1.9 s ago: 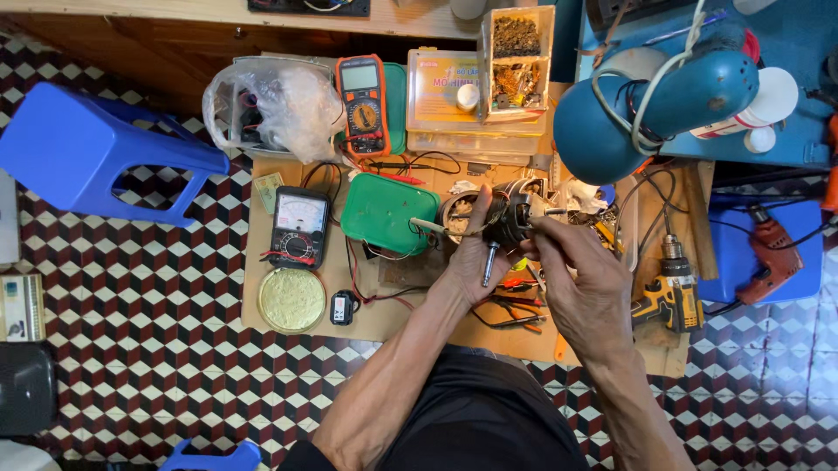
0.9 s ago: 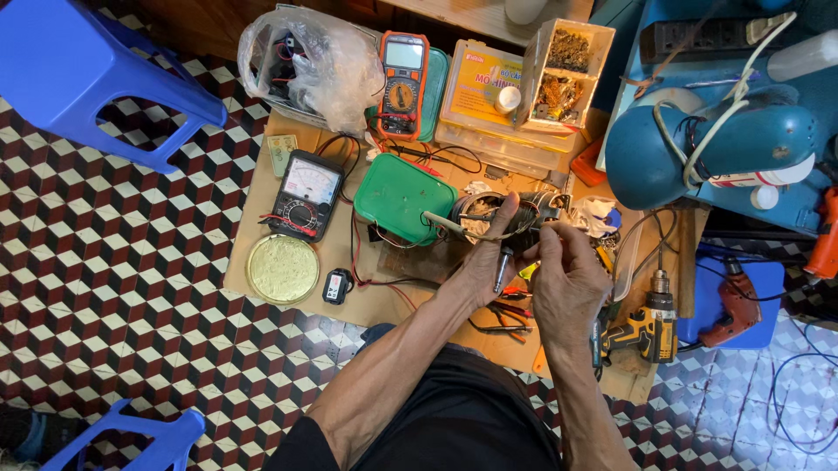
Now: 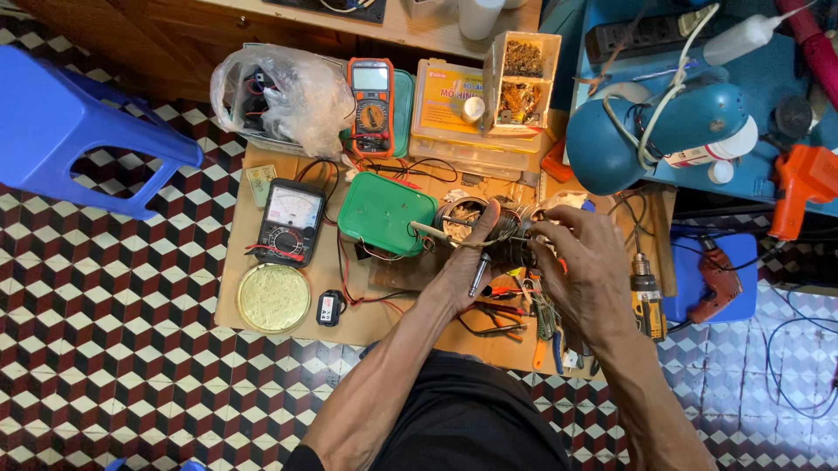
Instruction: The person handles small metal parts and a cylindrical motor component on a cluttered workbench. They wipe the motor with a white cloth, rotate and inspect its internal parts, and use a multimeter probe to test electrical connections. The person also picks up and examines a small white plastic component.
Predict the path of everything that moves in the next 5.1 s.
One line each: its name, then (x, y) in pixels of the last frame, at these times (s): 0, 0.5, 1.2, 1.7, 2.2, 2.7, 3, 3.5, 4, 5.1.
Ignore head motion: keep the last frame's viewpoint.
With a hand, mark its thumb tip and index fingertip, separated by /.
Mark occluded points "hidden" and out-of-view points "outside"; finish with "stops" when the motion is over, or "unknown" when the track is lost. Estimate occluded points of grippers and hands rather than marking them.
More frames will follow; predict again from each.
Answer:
electric fan motor with shaft and wires: (508, 241) (509, 243) (506, 246) (501, 246) (498, 253) (490, 249) (453, 249) (462, 265) (461, 247) (500, 280)
small thin white stick: hidden hidden hidden hidden hidden hidden hidden hidden (568, 216) (537, 252)
left hand: (488, 209)/(520, 231) (487, 207)/(520, 230) (487, 211)/(521, 236) (484, 210)/(521, 229) (480, 219)/(511, 240) (458, 216)/(501, 234) (415, 225)/(482, 236) (433, 262)/(482, 239) (421, 227)/(486, 234) (463, 245)/(512, 258)
right hand: (533, 246)/(538, 228) (522, 249)/(532, 238) (522, 259)/(530, 235) (514, 258)/(522, 234) (509, 267)/(519, 252) (555, 262)/(563, 247) (543, 194)/(544, 188) (508, 182)/(510, 179) (569, 221)/(561, 220) (541, 258)/(540, 250)

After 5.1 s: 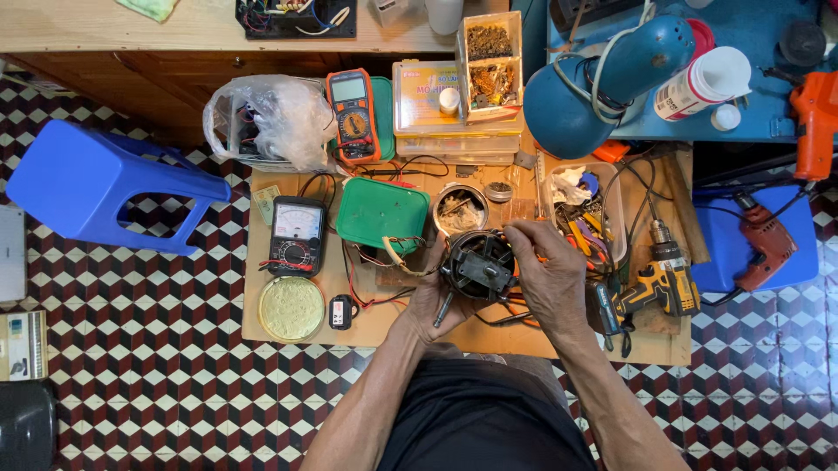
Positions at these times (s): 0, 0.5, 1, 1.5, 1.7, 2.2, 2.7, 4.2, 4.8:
electric fan motor with shaft and wires: (479, 264) (492, 279) (488, 278) (490, 279) (488, 275) (519, 276) (532, 279) (529, 276) (519, 270)
left hand: (436, 235)/(490, 241) (451, 244)/(507, 255) (446, 245)/(503, 255) (447, 245)/(499, 257) (449, 244)/(497, 251) (480, 254)/(511, 261) (492, 260)/(518, 262) (490, 255)/(517, 264) (482, 243)/(517, 250)
right hand: (508, 236)/(509, 228) (519, 242)/(522, 234) (518, 242)/(520, 237) (512, 252)/(508, 239) (516, 254)/(510, 240) (551, 252)/(560, 254) (566, 261)/(574, 254) (561, 255)/(571, 253) (670, 301)/(668, 303)

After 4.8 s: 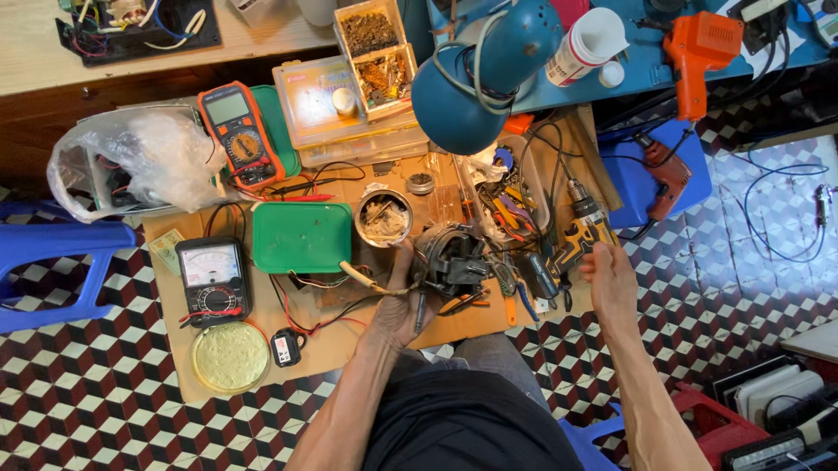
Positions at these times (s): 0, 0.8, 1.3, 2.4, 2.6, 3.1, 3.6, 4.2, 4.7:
electric fan motor with shaft and wires: (450, 259) (478, 236) (478, 241) (468, 231) (466, 227) (461, 228) (460, 228) (458, 225) (456, 220)
left hand: (405, 242)/(445, 238) (424, 230)/(477, 212) (424, 233)/(470, 216) (418, 226)/(463, 211) (414, 227)/(458, 210) (415, 222)/(460, 212) (412, 223)/(455, 213) (412, 224)/(451, 213) (421, 224)/(454, 215)
right hand: (598, 247)/(597, 247) (532, 251)/(541, 230) (513, 248)/(530, 250) (502, 255)/(503, 208) (502, 242)/(502, 214) (501, 228)/(498, 212) (500, 229)/(497, 215) (499, 227)/(493, 214) (500, 221)/(494, 210)

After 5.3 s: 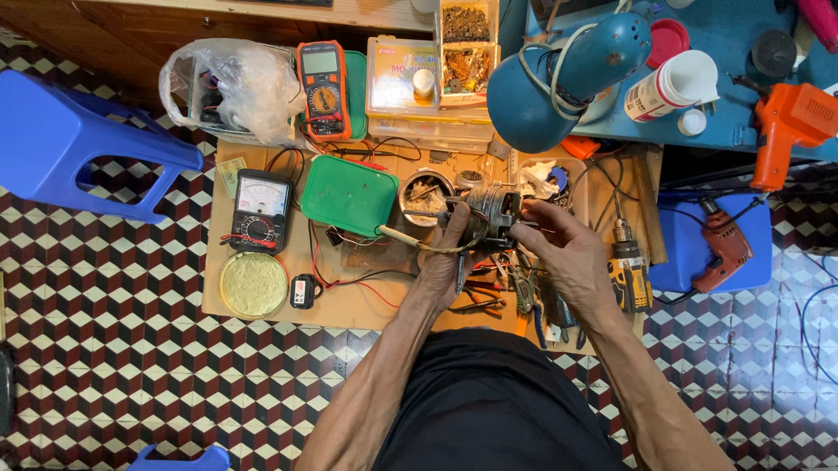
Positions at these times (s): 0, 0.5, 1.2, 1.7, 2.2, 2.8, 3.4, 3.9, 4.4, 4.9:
electric fan motor with shaft and wires: (486, 217) (485, 213) (481, 218) (480, 218) (482, 218) (483, 220) (477, 197) (483, 184) (481, 183) (475, 184)
small thin white stick: hidden (520, 212) (516, 216) (515, 217) (516, 218) (516, 219) (505, 197) (504, 189) (502, 186) (501, 183)
left hand: (462, 210)/(476, 207) (477, 219)/(477, 203) (478, 222)/(476, 210) (476, 221)/(475, 209) (480, 221)/(475, 210) (480, 228)/(475, 209) (480, 201)/(471, 195) (487, 187)/(472, 176) (483, 187)/(468, 172) (476, 185)/(463, 178)
right hand: (517, 232)/(527, 206) (517, 231)/(526, 210) (526, 230)/(516, 220) (521, 229)/(512, 222) (523, 230)/(513, 224) (523, 233)/(514, 226) (514, 206)/(502, 200) (515, 198)/(502, 194) (511, 195)/(499, 190) (512, 192)/(500, 188)

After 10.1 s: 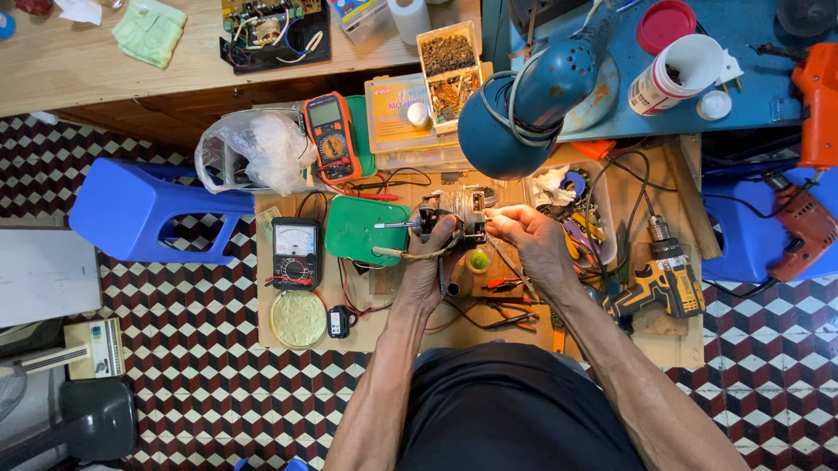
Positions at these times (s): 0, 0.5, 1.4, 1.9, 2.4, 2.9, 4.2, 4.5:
electric fan motor with shaft and wires: (457, 218) (457, 219) (445, 221) (454, 244) (422, 255) (363, 266) (362, 259) (358, 259)
small thin white stick: (488, 212) (488, 211) (483, 216) (475, 210) (445, 219) hidden hidden hidden
left hand: (452, 221)/(447, 216) (452, 220)/(446, 214) (434, 225)/(442, 215) (449, 247)/(444, 233) (409, 264)/(418, 242) (351, 277)/(359, 241) (347, 269)/(355, 235) (344, 265)/(353, 234)
right hand: (500, 217)/(490, 215) (499, 218)/(491, 213) (494, 218)/(490, 214) (480, 211)/(486, 224) (451, 225)/(454, 226) (395, 237)/(400, 239) (391, 241)/(399, 241) (399, 245)/(405, 246)

